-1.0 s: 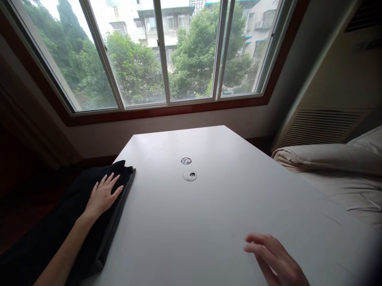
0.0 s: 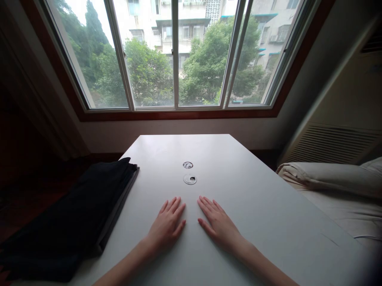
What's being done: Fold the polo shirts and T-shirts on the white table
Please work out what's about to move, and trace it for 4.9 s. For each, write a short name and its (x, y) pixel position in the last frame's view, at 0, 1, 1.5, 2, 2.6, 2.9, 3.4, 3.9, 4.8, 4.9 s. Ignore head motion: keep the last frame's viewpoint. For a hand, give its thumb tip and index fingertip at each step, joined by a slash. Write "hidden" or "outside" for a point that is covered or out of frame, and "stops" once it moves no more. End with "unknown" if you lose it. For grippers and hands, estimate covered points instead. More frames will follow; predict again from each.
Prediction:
black polo shirt: (81, 208) (85, 213) (103, 219) (130, 228) (181, 238) (186, 229) (194, 194) (194, 183) stops
left hand: (185, 221)/(187, 204) (105, 191)/(104, 192) unknown
right hand: (199, 219)/(196, 201) (201, 216)/(196, 203) (201, 216)/(196, 203) (200, 216)/(195, 204) (208, 200)/(204, 200) (203, 189)/(203, 182) (205, 165)/(206, 157) (205, 156)/(207, 154) (215, 172)/(217, 172) (218, 180)/(220, 179)

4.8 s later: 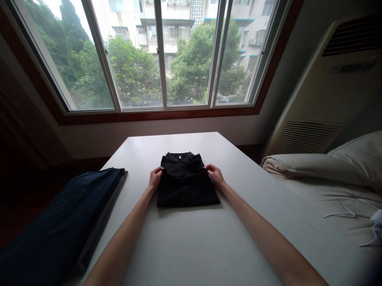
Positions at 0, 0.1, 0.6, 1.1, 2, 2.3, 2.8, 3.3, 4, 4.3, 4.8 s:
black polo shirt: (186, 181) (186, 183) (190, 233) (194, 276) (192, 209) (192, 207) (187, 205) (188, 206) (186, 206) (185, 203) (187, 206)
left hand: (164, 172)/(165, 172) (164, 179)/(166, 179) outside unknown
right hand: (204, 170)/(206, 170) (207, 178)/(209, 177) (248, 282)/(250, 285) outside (192, 168)/(195, 161) stops

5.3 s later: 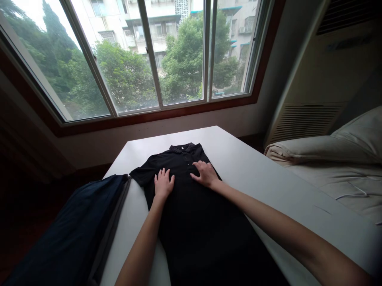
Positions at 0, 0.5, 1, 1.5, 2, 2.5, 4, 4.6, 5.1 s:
black polo shirt: (194, 207) (197, 207) (199, 206) (202, 205) (201, 209) (205, 219) (204, 224) (203, 206) (202, 197)
right hand: (192, 173)/(193, 166) (223, 162)/(217, 159) (218, 165)/(215, 161) (238, 156)/(246, 154) (239, 172)/(240, 161) outside/(236, 263) outside (238, 154)/(243, 157) unknown

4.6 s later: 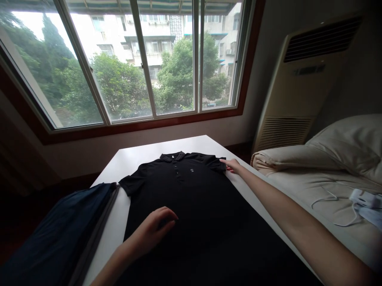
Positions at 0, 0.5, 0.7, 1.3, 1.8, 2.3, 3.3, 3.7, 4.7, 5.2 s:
black polo shirt: (190, 213) (186, 202) (187, 205) (184, 209) (182, 208) (183, 208) (182, 208) (182, 206) (179, 190) (178, 191)
left hand: (173, 224)/(177, 222) (173, 226)/(179, 220) (173, 227)/(179, 221) (155, 204)/(158, 202) (135, 178)/(121, 174) unknown

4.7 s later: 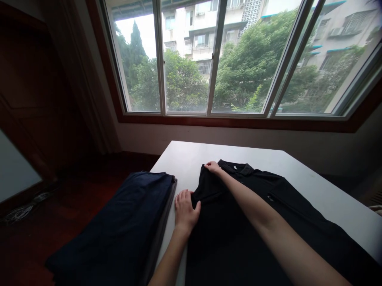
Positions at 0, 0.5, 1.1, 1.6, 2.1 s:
left hand: (197, 202)/(192, 193) (197, 202)/(193, 194) (189, 199)/(191, 193) (186, 196)/(190, 196) (185, 195)/(188, 192)
right hand: (204, 165)/(205, 167) (205, 165)/(206, 167) (205, 165)/(205, 167) (206, 165)/(206, 166) (201, 173)/(201, 167)

